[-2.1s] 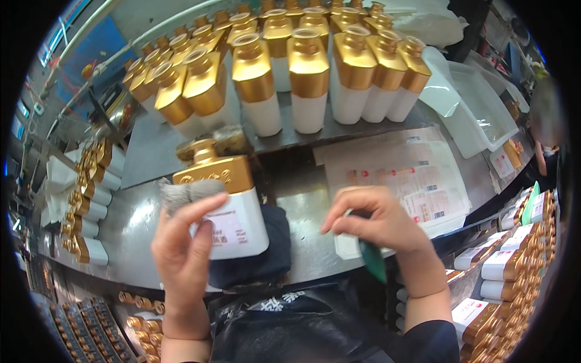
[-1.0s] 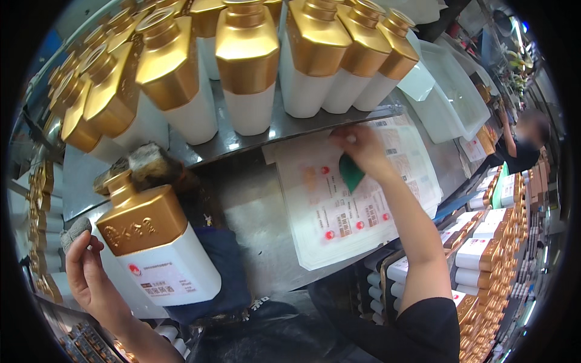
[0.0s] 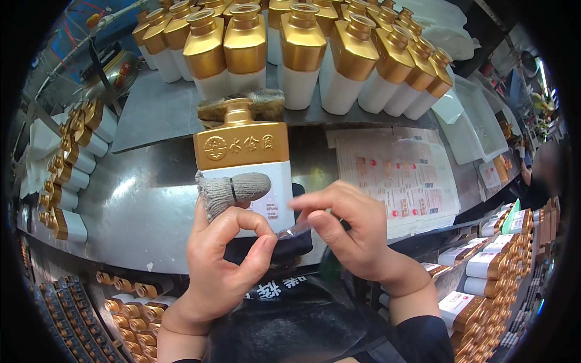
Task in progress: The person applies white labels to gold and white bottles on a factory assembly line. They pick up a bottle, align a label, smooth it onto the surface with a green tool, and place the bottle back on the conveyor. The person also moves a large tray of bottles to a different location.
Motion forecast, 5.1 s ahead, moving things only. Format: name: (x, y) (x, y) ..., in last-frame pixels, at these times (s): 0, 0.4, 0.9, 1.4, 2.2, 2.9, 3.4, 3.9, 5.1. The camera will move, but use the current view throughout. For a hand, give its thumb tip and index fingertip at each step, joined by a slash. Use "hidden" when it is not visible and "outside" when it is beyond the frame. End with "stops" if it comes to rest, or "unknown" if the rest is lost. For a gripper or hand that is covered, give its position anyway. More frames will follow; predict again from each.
gold and white bottle with red logo label: (245, 172) (245, 172) (245, 172) (245, 172) (245, 172) (253, 179) (230, 180) (387, 255) hidden
green plastic scraper: (330, 263) (322, 233) (300, 165) (303, 161) (328, 168) (351, 200) (272, 147) (418, 307) (440, 275)
small clear decal strip: (292, 232) (255, 189) (239, 124) (241, 124) (238, 118) hidden hidden hidden hidden
left hand: (271, 240)/(263, 237) (239, 198)/(230, 192) (218, 128)/(208, 123) (220, 128)/(209, 119) (202, 118)/(206, 101) (254, 134)/(253, 120) (194, 116)/(201, 106) (180, 190)/(214, 151) (169, 226)/(172, 215)
right hand: (305, 221)/(302, 211) (275, 184)/(278, 178) (263, 122)/(271, 125) (261, 120)/(272, 123) (292, 122)/(299, 118) (317, 145)/(317, 138) (228, 110)/(233, 112) (430, 245)/(431, 223) (467, 215)/(451, 214)

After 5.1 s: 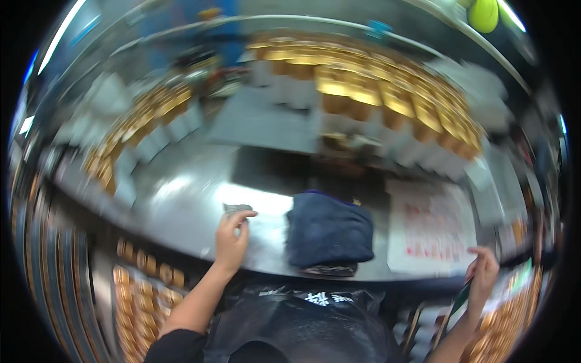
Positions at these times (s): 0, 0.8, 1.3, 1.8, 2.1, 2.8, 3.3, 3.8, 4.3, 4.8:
green plastic scraper: (459, 299) (273, 188) hidden hidden hidden hidden hidden hidden hidden hidden
left hand: (246, 223)/(254, 215) (252, 233)/(252, 232) outside outside outside outside outside unknown
right hand: (484, 250)/(472, 252) (234, 185)/(243, 186) (158, 227)/(149, 226) (91, 269)/(96, 268) (88, 298)/(89, 298) outside unknown

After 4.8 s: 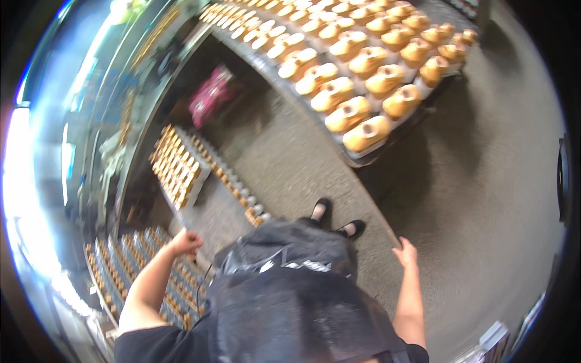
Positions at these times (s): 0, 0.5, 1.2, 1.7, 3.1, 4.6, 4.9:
large dark board: (336, 159) (312, 168) (288, 203) (130, 196) (339, 9) (351, 53) (347, 56)
left hand: (204, 244)/(203, 245) (290, 146)/(290, 154) (243, 205)/(241, 208) (63, 306)/(62, 291) (227, 26)/(237, 25) (226, 44)/(227, 56) (231, 46)/(229, 53)
right hand: (395, 251)/(400, 240) (365, 297)/(368, 284) (389, 315)/(383, 314) (302, 196)/(297, 205) (479, 101)/(474, 112) (421, 152)/(422, 157) (417, 143)/(415, 151)

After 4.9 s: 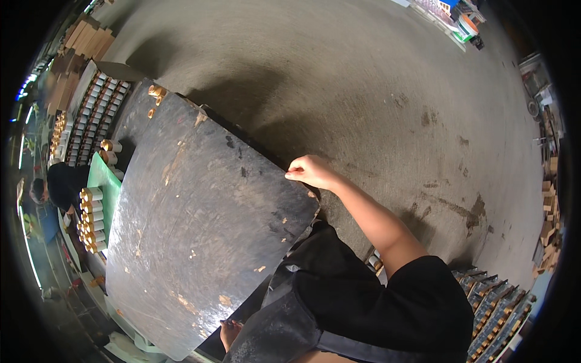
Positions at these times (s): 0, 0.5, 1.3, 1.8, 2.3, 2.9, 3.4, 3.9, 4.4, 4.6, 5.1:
large dark board: (207, 222) (211, 220) (167, 346) stops
left hand: (218, 321)/(226, 322) (230, 321)/(233, 322) (278, 326)/(277, 322) (313, 344)/(311, 342) (310, 358)/(308, 356) outside outside outside outside outside outside
right hand: (288, 176)/(292, 174) (293, 180)/(298, 181) (225, 242)/(203, 236) (202, 312)/(202, 311) outside (228, 360)/(229, 357) outside outside outside outside outside

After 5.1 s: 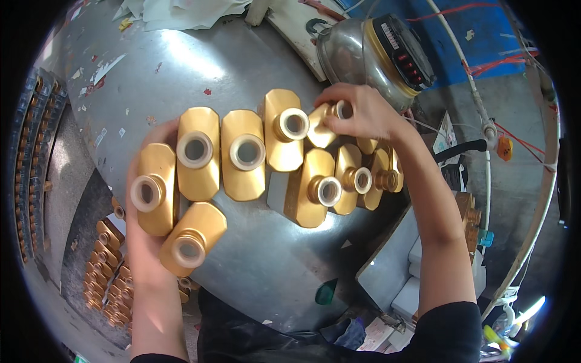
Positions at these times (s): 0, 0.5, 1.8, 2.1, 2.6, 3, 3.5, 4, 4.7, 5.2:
green plastic scraper: (326, 291) (326, 291) (370, 358) (371, 348) (357, 351) (350, 362) (359, 339) (381, 321) (383, 335) outside
clear decal label with barcode: hidden hidden hidden hidden hidden hidden hidden hidden (396, 332) (359, 345)
gold and white bottle: (193, 238) (240, 284) (331, 351) (325, 322) (361, 362) (366, 362) (371, 332) (360, 321) (374, 329) (370, 330)
gold and white bottle: (156, 189) (200, 248) hidden hidden hidden (273, 286) stops
gold and white bottle: (199, 153) (239, 212) hidden hidden hidden (275, 228) stops
gold and white bottle: (243, 154) (275, 181) hidden hidden hidden (298, 199) stops
gold and white bottle: (283, 130) (310, 153) hidden hidden hidden hidden hidden hidden hidden hidden
gold and white bottle: (309, 188) (319, 221) hidden hidden hidden hidden hidden hidden hidden hidden
gold and white bottle: (349, 179) (364, 212) hidden hidden hidden hidden hidden hidden hidden hidden
gold and white bottle: (375, 180) (392, 207) hidden hidden hidden hidden hidden hidden hidden hidden
gold and white bottle: (323, 124) (352, 170) hidden hidden hidden hidden hidden hidden hidden hidden
left hand: (157, 140)/(176, 131) (196, 181)/(213, 172) (285, 312)/(280, 304) (301, 257)/(291, 248) (340, 327)/(334, 325) (394, 358)/(402, 335) (364, 320)/(366, 298) (362, 307)/(363, 283) (349, 336)/(360, 337) (344, 341)/(375, 324)
right hand: (330, 122)/(325, 105) (354, 169)/(349, 146) (374, 359)/(374, 350) (377, 349)/(374, 344) (371, 343)/(365, 337) (360, 360)/(364, 338) (377, 329)/(374, 325) (392, 317)/(393, 321) (396, 335)/(396, 335) (373, 350)/(377, 346)

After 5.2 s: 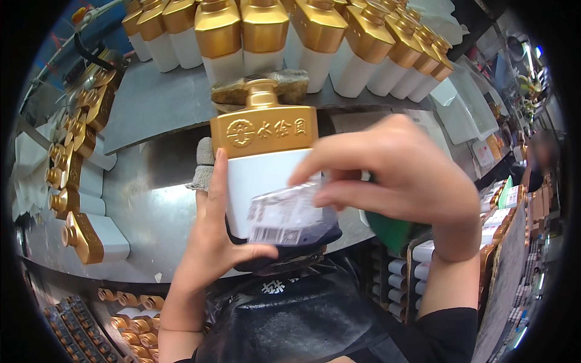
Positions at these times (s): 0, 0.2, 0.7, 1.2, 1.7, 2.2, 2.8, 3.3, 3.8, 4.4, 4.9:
green plastic scraper: (390, 231) (355, 206) (350, 219) (352, 227) (334, 238) (334, 223) (342, 225) (339, 228) (337, 225) (333, 227) (334, 229)
clear decal label with barcode: (283, 216) (274, 195) (281, 196) (277, 196) (274, 195) stops
left hand: (272, 235)/(218, 152) (275, 223)/(214, 144) (241, 170)/(231, 148) (173, 152)/(154, 124) (258, 193)/(206, 132) (243, 171)/(199, 125) (221, 184)/(200, 135) (256, 190)/(204, 126) (244, 181)/(204, 127) (245, 179)/(203, 128) (254, 191)/(205, 132)
right hand: (328, 192)/(314, 172) (293, 173)/(294, 157) (321, 161)/(326, 135) (324, 173)/(332, 143) (295, 197)/(320, 134) (293, 180)/(315, 128) (307, 173)/(316, 135) (301, 181)/(318, 133) (299, 177)/(317, 131) (299, 178)/(317, 131) (298, 182)/(318, 133)

